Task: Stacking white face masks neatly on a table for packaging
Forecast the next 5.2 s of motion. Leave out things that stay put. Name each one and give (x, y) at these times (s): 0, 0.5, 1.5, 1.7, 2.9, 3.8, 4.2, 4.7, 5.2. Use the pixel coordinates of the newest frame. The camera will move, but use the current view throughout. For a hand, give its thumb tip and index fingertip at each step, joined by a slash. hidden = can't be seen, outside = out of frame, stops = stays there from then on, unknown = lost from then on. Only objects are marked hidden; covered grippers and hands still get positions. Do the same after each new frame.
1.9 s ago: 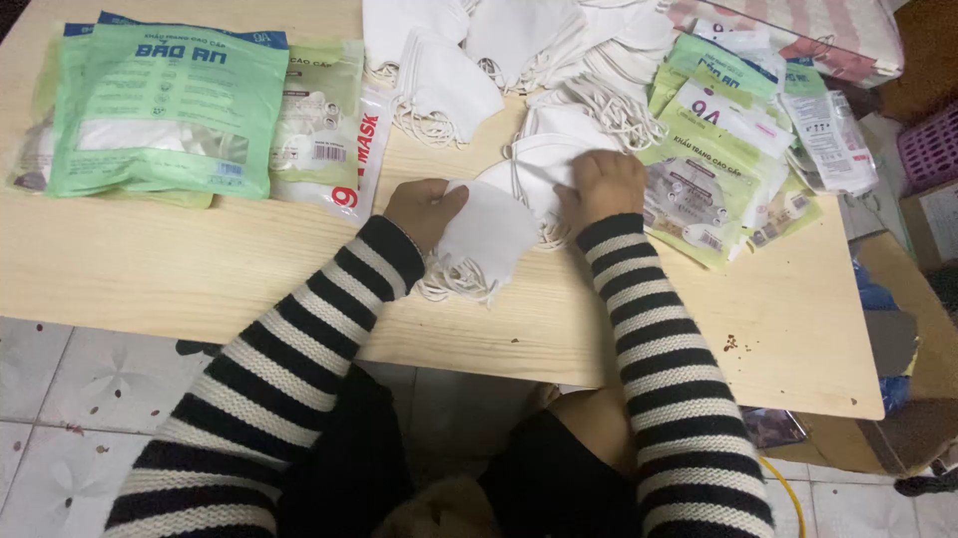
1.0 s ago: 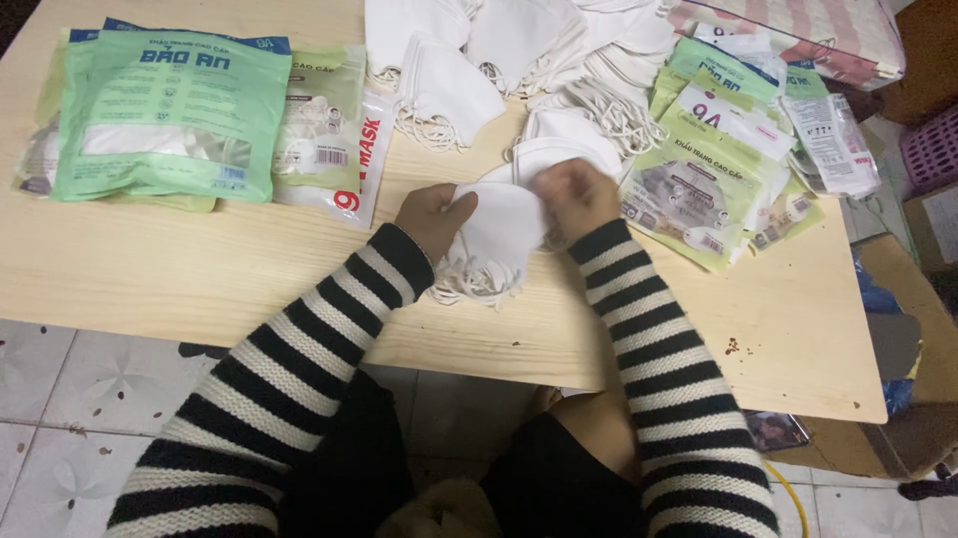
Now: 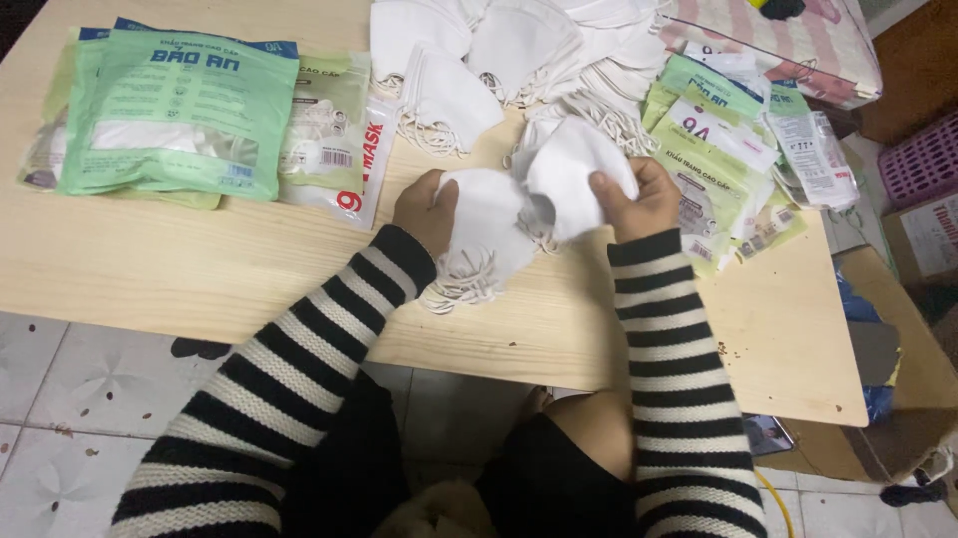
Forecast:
stack of white face masks: (482, 233) (489, 244) (485, 231) (485, 231) (476, 239) (479, 240) (481, 242) (483, 245) (486, 252)
white face mask: (578, 176) (501, 230) (489, 216) hidden hidden hidden hidden hidden hidden
white face mask: hidden (552, 174) (552, 174) (548, 176) (512, 213) (483, 225) hidden hidden hidden
white face mask: hidden hidden hidden hidden (549, 169) (546, 183) (563, 174) (494, 230) hidden
left hand: (452, 183)/(458, 187) (482, 197)/(481, 190) (460, 183)/(465, 178) (458, 183)/(464, 180) (458, 181)/(461, 178) (456, 202)/(452, 161) (456, 197)/(476, 189) (475, 199)/(469, 202) (468, 206)/(467, 209)
right hand: (588, 172)/(613, 172) (506, 229)/(520, 217) (550, 206)/(578, 160) (551, 206)/(581, 154) (543, 209)/(541, 208) (564, 201)/(570, 191) (587, 185)/(594, 184) (542, 200)/(540, 194) (561, 204)/(567, 191)

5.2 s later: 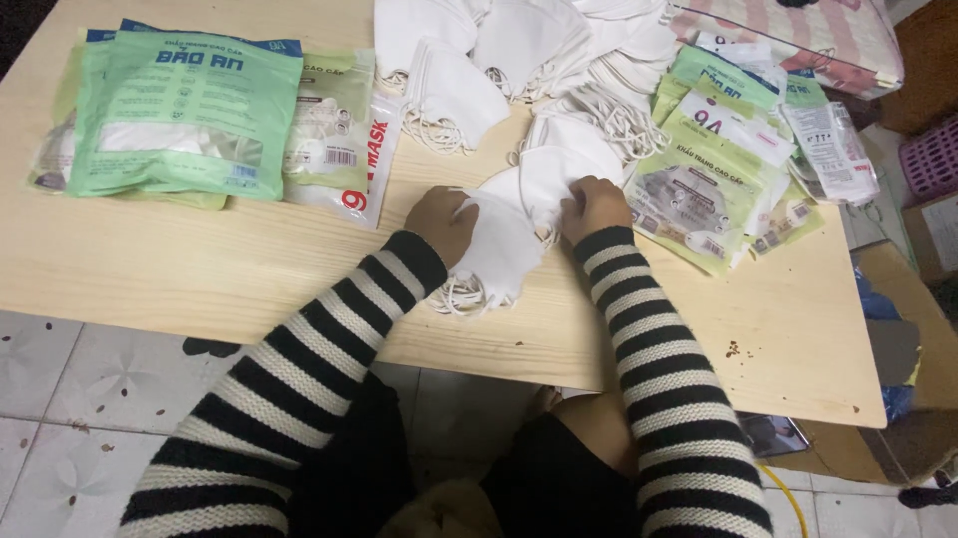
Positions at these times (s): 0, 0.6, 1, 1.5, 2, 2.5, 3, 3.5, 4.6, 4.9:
stack of white face masks: (493, 251) (492, 247) (493, 244) (484, 245) (491, 244) (494, 241) (484, 242) (470, 203) (483, 236) (485, 243)
white face mask: (554, 181) (556, 181) (584, 157) (488, 227) (495, 230) hidden hidden hidden hidden hidden
white face mask: hidden hidden hidden (562, 171) (556, 178) (574, 164) (489, 226) hidden hidden hidden
white face mask: hidden hidden hidden hidden hidden (521, 185) (521, 185) (508, 237) (489, 214) hidden
left hand: (474, 204)/(473, 208) (472, 190)/(483, 186) (459, 188)/(467, 188) (468, 165)/(479, 175) (471, 195)/(469, 187) (463, 192)/(464, 188) (472, 193)/(462, 182) (433, 148)/(428, 137) (474, 183)/(468, 174) (477, 200)/(467, 183)
right hand: (569, 202)/(575, 188) (575, 204)/(574, 199) (628, 174)/(623, 159) (530, 231)/(523, 217) (568, 208)/(576, 182) (577, 193)/(587, 178) (534, 209)/(528, 198) (534, 214)/(534, 209) (524, 205)/(524, 201) (575, 206)/(585, 178)

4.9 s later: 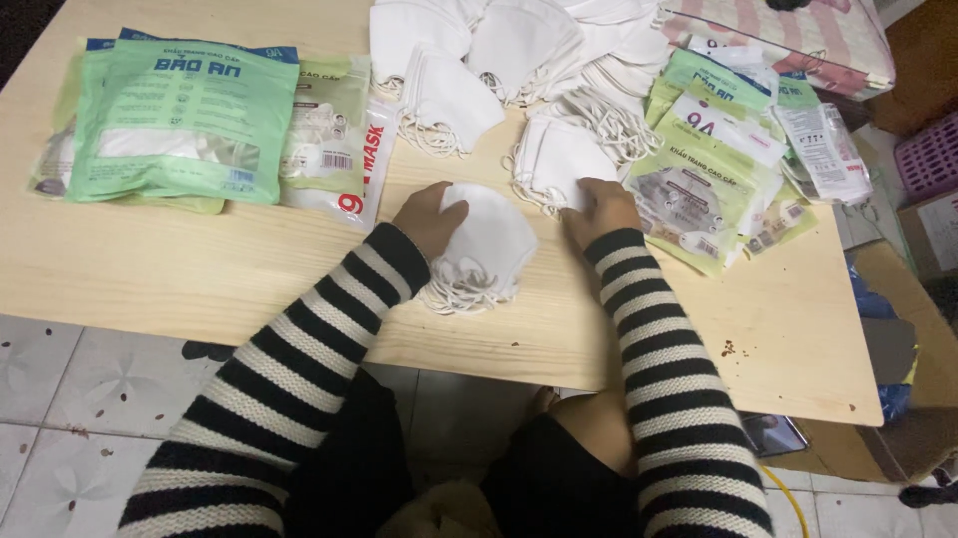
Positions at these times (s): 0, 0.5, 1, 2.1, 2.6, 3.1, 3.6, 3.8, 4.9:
white face mask: (570, 163) (578, 148) (483, 230) hidden hidden hidden hidden hidden hidden
white face mask: hidden hidden (570, 161) (493, 214) (483, 218) hidden hidden hidden hidden
white face mask: hidden hidden hidden (564, 153) (564, 153) (562, 154) (507, 191) (478, 218) (492, 228)
left hand: (474, 204)/(464, 188) (467, 211)/(483, 199) (466, 203)/(457, 204) (454, 181)/(457, 182) (466, 189)/(463, 191) (462, 191)/(457, 190) (454, 180)/(450, 182) (462, 173)/(456, 177) (470, 193)/(472, 188)
right hand: (571, 209)/(580, 181) (593, 175)/(603, 170) (503, 266)/(505, 246) (533, 218)/(535, 197) (513, 220)/(514, 208) (561, 195)/(565, 181) (545, 205)/(539, 192) (503, 239)/(502, 223) (569, 190)/(564, 182)

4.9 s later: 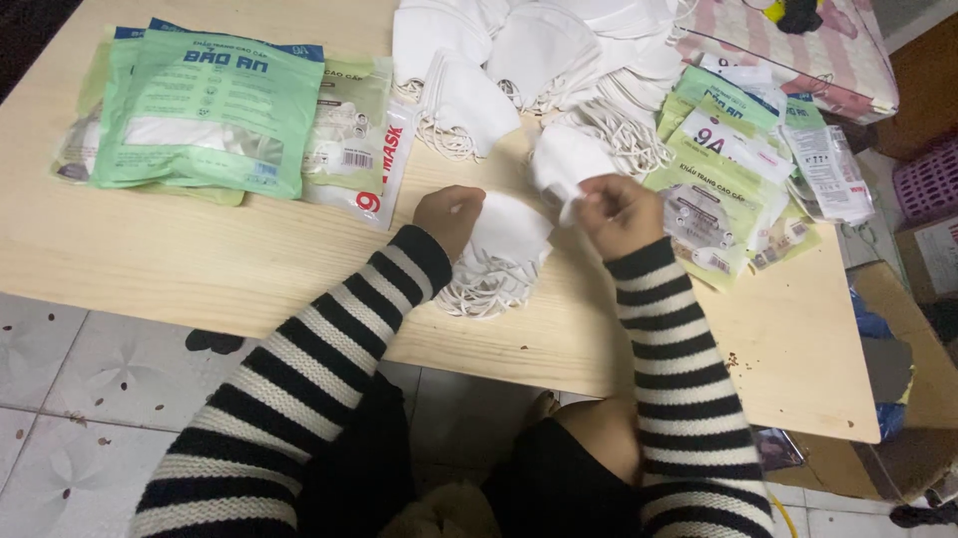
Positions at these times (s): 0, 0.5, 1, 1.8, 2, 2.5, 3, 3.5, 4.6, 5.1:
stack of white face masks: (497, 253) (500, 255) (503, 254) (494, 256) (495, 247) (493, 248) (497, 252) (489, 256) (481, 215) (484, 223)
white face mask: (566, 167) (512, 235) hidden hidden hidden hidden hidden hidden hidden hidden
white face mask: hidden (569, 155) (568, 160) (502, 227) (499, 225) hidden hidden hidden hidden hidden
white face mask: hidden hidden hidden (575, 164) (575, 164) (570, 162) (569, 171) (498, 237) hidden hidden
left hand: (484, 196)/(485, 191) (477, 205)/(474, 209) (481, 200)/(476, 201) (473, 176)/(474, 190) (476, 193)/(479, 194) (470, 193)/(474, 188) (472, 200)/(476, 178) (476, 211)/(470, 189) (469, 197)/(466, 175) (473, 208)/(480, 188)
right hand: (583, 198)/(578, 190) (577, 197)/(577, 189) (579, 194)/(579, 187) (521, 249)/(528, 243) (523, 246)/(518, 236) (575, 199)/(575, 192) (585, 206)/(584, 199) (546, 211)/(555, 203) (612, 204)/(614, 147) (607, 178)/(608, 173)

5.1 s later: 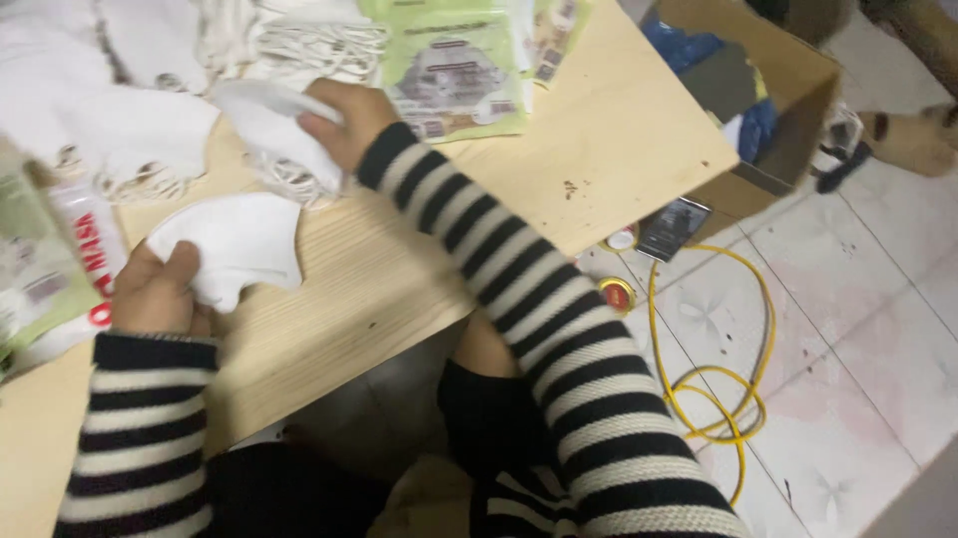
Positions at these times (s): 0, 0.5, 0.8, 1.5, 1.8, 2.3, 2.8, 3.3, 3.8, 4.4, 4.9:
stack of white face masks: (229, 247) (258, 239) (273, 245) (281, 251) (257, 246) (264, 245) (278, 248) (266, 245) (235, 247) (285, 257) (289, 256)
white face mask: (278, 127) (255, 231) (271, 238) hidden hidden hidden hidden hidden hidden hidden hidden
white face mask: hidden (286, 115) (286, 115) (290, 119) (250, 151) (255, 233) hidden hidden hidden hidden hidden
white face mask: hidden hidden hidden hidden hidden (277, 111) (304, 115) (278, 100) (227, 235) (277, 248) hidden
white face mask: hidden hidden hidden hidden hidden hidden hidden hidden (281, 116) (309, 117) (289, 122)
left hand: (196, 244)/(193, 217) (190, 219)/(202, 198) (225, 230)/(220, 212) (236, 238)/(241, 220) (218, 225)/(206, 206) (217, 224)/(206, 208) (245, 236)/(233, 211) (223, 237)/(224, 219) (112, 200)/(178, 213) (261, 243)/(244, 215) (260, 243)/(241, 215)
right hand: (300, 115)/(303, 107) (275, 229)/(281, 218) (265, 192)/(268, 183) (328, 96)/(324, 67) (285, 125)/(286, 106) (271, 182)/(269, 168) (341, 130)/(347, 78) (312, 74)/(317, 67) (270, 204)/(271, 186) (344, 132)/(356, 83) (333, 103)/(332, 93)

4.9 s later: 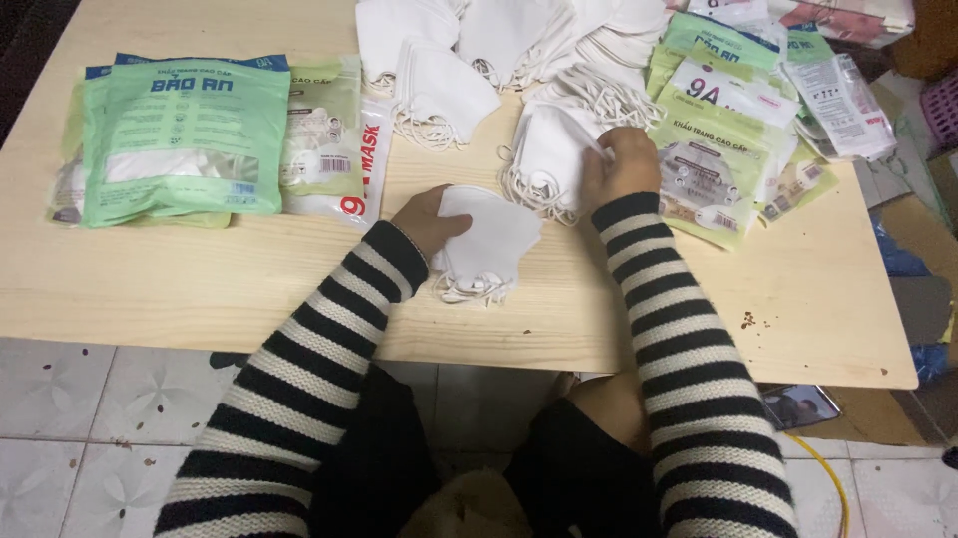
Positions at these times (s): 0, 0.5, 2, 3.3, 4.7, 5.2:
stack of white face masks: (484, 242) (473, 236) (478, 235) (469, 225) (459, 232) (436, 207)
white face mask: (557, 146) (530, 186) (489, 229) hidden hidden hidden
white face mask: hidden hidden (554, 144) (478, 213) hidden hidden
white face mask: hidden hidden hidden (594, 151) (507, 176) (442, 199)
left hand: (474, 221)/(468, 191) (467, 198)/(457, 180) (465, 211)/(466, 184) (439, 167)/(455, 172) (449, 190)/(449, 174) (426, 182)/(416, 159)
right hand: (595, 149)/(601, 142) (563, 160)/(580, 147) (564, 170)/(612, 126) (530, 185)/(535, 190) (548, 156)/(550, 146) (505, 232)/(504, 153)

